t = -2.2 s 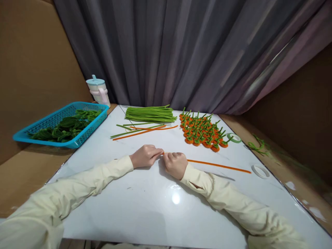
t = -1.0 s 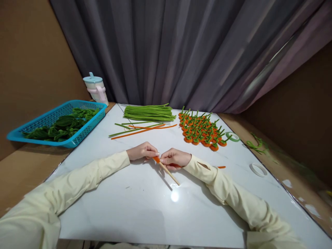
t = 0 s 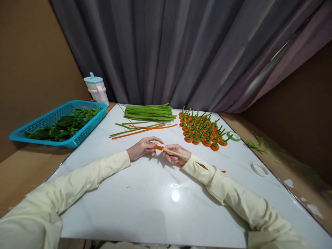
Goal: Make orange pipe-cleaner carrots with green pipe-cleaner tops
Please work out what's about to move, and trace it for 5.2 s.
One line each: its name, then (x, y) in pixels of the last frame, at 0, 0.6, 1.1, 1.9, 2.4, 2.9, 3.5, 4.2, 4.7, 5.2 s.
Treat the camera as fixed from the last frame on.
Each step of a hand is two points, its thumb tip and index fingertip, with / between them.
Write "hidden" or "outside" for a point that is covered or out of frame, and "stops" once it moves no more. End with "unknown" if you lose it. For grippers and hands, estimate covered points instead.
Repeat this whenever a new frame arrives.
orange pipe cleaner: (177, 163) (160, 148) (158, 148) (156, 143) (160, 148) (159, 147) (157, 147) (159, 147) (165, 145) (165, 148)
wooden stick: (171, 152) (163, 141) (162, 150) (166, 148) (166, 148) (163, 149) (161, 151) (169, 152) (168, 143) (170, 146)
left hand: (159, 143)/(162, 143) (157, 140)/(155, 141) (158, 145)/(150, 146) (156, 140)/(148, 140) (158, 144)/(154, 147) (158, 143)/(151, 145) (159, 142)/(150, 143) (158, 143)/(150, 142) (161, 146)/(161, 146) (157, 151)/(166, 147)
right hand: (164, 150)/(164, 154) (156, 153)/(157, 161) (163, 153)/(163, 163) (162, 150)/(164, 159) (157, 154)/(159, 162) (165, 150)/(166, 158) (162, 154)/(165, 161) (166, 150)/(168, 156) (162, 145)/(164, 156) (160, 150)/(159, 157)

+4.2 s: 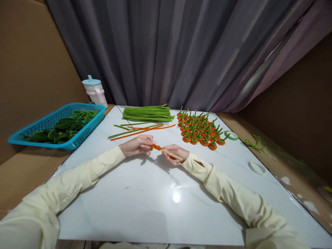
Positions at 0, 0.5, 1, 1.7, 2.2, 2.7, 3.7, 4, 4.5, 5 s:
orange pipe cleaner: (157, 147) (163, 145) (164, 148) (162, 148) (162, 149) (153, 149) (160, 143) (155, 144) (154, 148) (160, 142)
wooden stick: (167, 152) (166, 143) (168, 146) (168, 147) (167, 147) (159, 151) (163, 142) (161, 147) (163, 153) (167, 143)
left hand: (156, 143)/(148, 142) (159, 146)/(160, 146) (156, 151)/(165, 147) (155, 150)/(163, 148) (155, 150)/(163, 147) (143, 146)/(150, 150) (150, 144)/(160, 142) (148, 142)/(156, 146) (153, 143)/(157, 147) (157, 140)/(156, 146)
right hand: (164, 150)/(166, 156) (161, 145)/(162, 156) (158, 150)/(157, 157) (158, 151)/(157, 158) (158, 151)/(157, 157) (161, 152)/(162, 159) (160, 147)/(160, 154) (161, 148)/(163, 155) (163, 148)/(166, 154) (164, 144)/(165, 150)

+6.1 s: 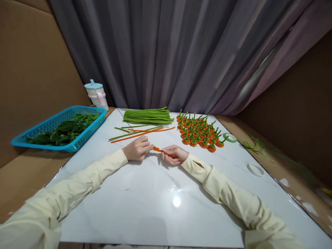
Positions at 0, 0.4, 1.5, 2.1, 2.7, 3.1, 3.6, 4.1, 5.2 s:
orange pipe cleaner: (157, 149) (156, 152) (158, 149) (155, 152) (161, 142) (156, 144) (155, 151) (162, 142) (157, 152)
wooden stick: (161, 151) (163, 156) (161, 150) (164, 156) (165, 143) (161, 145) (163, 155) (165, 142) (164, 154)
left hand: (148, 148)/(153, 150) (154, 146)/(153, 152) (150, 147)/(150, 153) (154, 147)/(149, 155) (156, 142)/(157, 145) (152, 143)/(150, 147) (152, 148)/(150, 154) (156, 142)/(157, 146) (154, 149)/(151, 156)
right hand: (163, 150)/(163, 157) (165, 151)/(169, 158) (162, 153)/(160, 159) (165, 153)/(169, 159) (162, 144)/(162, 152) (161, 148)/(161, 154) (164, 152)/(166, 158) (162, 144)/(164, 149) (165, 151)/(165, 151)

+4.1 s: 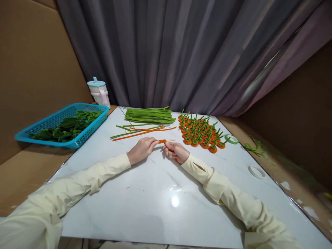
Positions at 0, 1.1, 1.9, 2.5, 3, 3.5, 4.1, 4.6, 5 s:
orange pipe cleaner: (163, 141) (158, 152) (163, 142) (161, 146) (158, 150) (162, 141) (161, 146) (159, 151) (161, 140)
wooden stick: (167, 141) (166, 154) (166, 141) (163, 146) (162, 152) (165, 140) (164, 146) (162, 153) (165, 139)
left hand: (158, 142)/(158, 145) (155, 148)/(152, 154) (157, 143)/(156, 146) (156, 147)/(155, 150) (154, 146)/(153, 150) (157, 142)/(156, 145) (156, 147)/(156, 149) (154, 147)/(153, 151) (155, 140)/(155, 146)
right hand: (164, 143)/(165, 148) (166, 150)/(166, 151) (165, 144)/(165, 147) (166, 146)/(166, 146) (165, 147)/(165, 146) (165, 142)/(164, 145) (169, 150)/(165, 149) (165, 146)/(165, 145) (170, 139)/(169, 135)

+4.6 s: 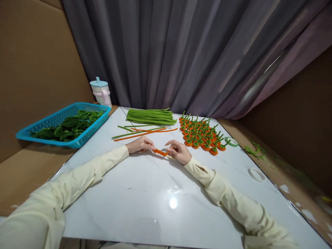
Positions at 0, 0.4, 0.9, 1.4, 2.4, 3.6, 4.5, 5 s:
orange pipe cleaner: (160, 152) (163, 141) (166, 142) (167, 147) (167, 153) (168, 159) (169, 159) (168, 147)
wooden stick: (164, 154) (167, 140) (167, 142) (169, 147) (167, 153) (171, 160) (170, 160) (167, 145)
left hand: (156, 148)/(155, 152) (157, 141)/(157, 147) (160, 144)/(159, 147) (160, 153)/(161, 151) (165, 153)/(161, 157) (164, 154)/(161, 158) (166, 155)/(163, 158) (173, 131)/(169, 138)
right hand: (167, 148)/(166, 146) (172, 140)/(171, 137) (170, 142)/(170, 144) (170, 147)/(171, 151) (173, 156)/(171, 156) (174, 159)/(174, 154) (168, 162)/(171, 154) (167, 156)/(168, 150)

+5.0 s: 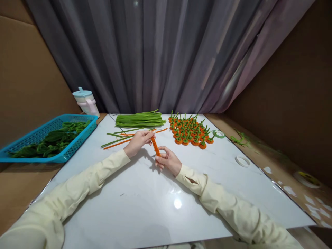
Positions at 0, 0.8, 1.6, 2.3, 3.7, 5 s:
orange pipe cleaner: (156, 147) (161, 149) (161, 151) (161, 150) hidden (158, 154)
wooden stick: (155, 145) (162, 141) (160, 142) (164, 143) (163, 143) (161, 141)
left hand: (158, 131)/(156, 139) (167, 138)/(161, 148) (166, 145)/(162, 153) (166, 149)/(169, 147) (163, 151)/(164, 155) (160, 149)/(163, 148)

